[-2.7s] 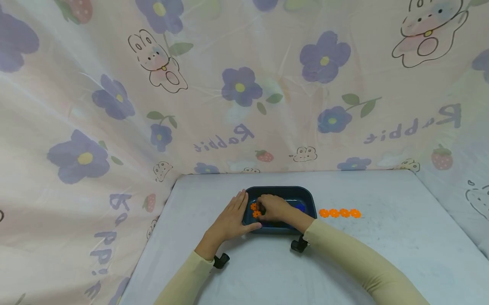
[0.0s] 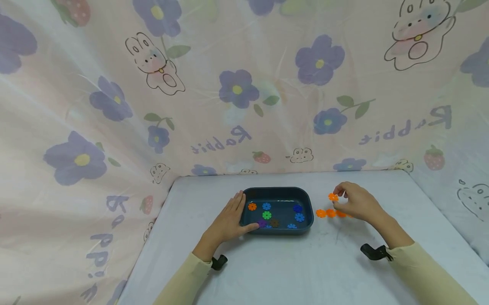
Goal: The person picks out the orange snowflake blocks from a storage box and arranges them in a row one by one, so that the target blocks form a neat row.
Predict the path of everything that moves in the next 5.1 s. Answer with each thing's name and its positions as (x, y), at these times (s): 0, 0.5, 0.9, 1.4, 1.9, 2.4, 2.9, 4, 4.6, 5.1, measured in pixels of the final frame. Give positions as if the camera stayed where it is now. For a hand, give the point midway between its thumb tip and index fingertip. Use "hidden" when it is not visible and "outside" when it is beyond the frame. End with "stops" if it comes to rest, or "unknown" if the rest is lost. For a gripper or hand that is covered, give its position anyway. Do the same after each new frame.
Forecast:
orange snowflake block: (333, 197) (348, 201) (360, 209) (362, 213) stops
right hand: (338, 202) (353, 208) (365, 214) (369, 217) (369, 216) (356, 204) (327, 198) (275, 204) (262, 206) (257, 207)

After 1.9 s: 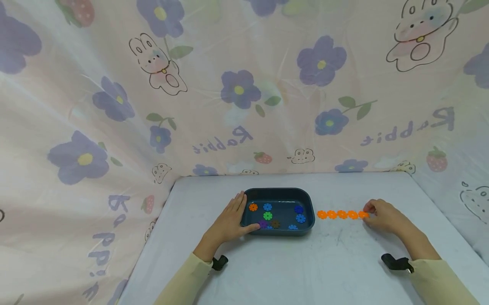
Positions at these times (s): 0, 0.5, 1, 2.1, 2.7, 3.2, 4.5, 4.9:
right hand: (371, 218) (357, 205) (329, 199) (277, 204) (263, 207) (258, 208) stops

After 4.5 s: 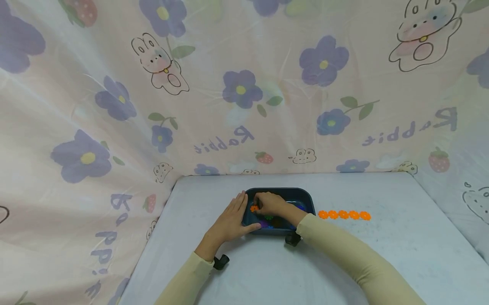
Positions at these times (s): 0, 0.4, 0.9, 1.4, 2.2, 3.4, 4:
orange snowflake block: (254, 208) (255, 208) (260, 204) (274, 199) (304, 197) (353, 201) (373, 209)
right hand: (257, 210) (257, 209) (263, 206) (277, 202) (308, 200) (357, 206) (379, 214)

